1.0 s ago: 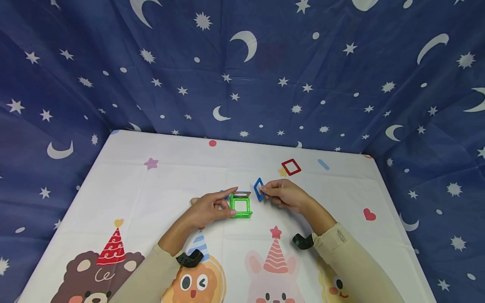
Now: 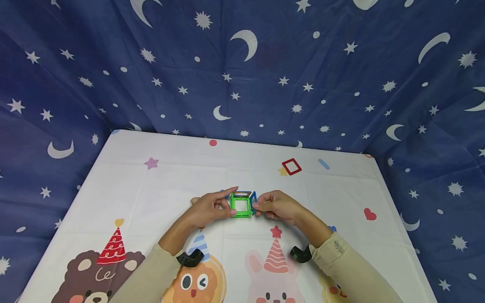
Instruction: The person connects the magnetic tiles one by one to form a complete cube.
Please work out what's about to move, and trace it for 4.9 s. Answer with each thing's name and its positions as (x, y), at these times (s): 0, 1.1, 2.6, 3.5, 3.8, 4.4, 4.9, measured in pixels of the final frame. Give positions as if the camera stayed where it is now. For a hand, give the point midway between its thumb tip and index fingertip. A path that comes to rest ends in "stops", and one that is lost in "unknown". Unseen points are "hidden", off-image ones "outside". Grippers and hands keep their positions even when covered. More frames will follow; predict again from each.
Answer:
red square magnetic tile: (292, 167) (292, 167) (292, 167) (291, 167) (290, 167) (282, 175) (268, 185)
right hand: (254, 208) (251, 210) (298, 159) (296, 166) (296, 167) (287, 176) (274, 187)

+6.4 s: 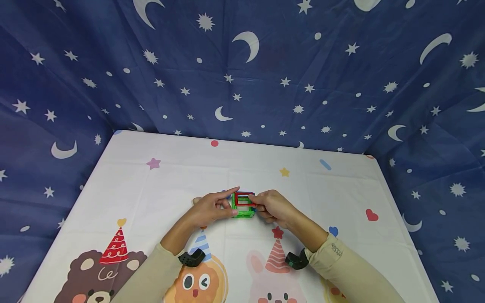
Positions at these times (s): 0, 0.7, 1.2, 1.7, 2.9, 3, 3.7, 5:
right hand: (253, 203) (252, 207) (253, 206) (249, 202) (249, 210) (248, 211) (246, 212) (248, 205)

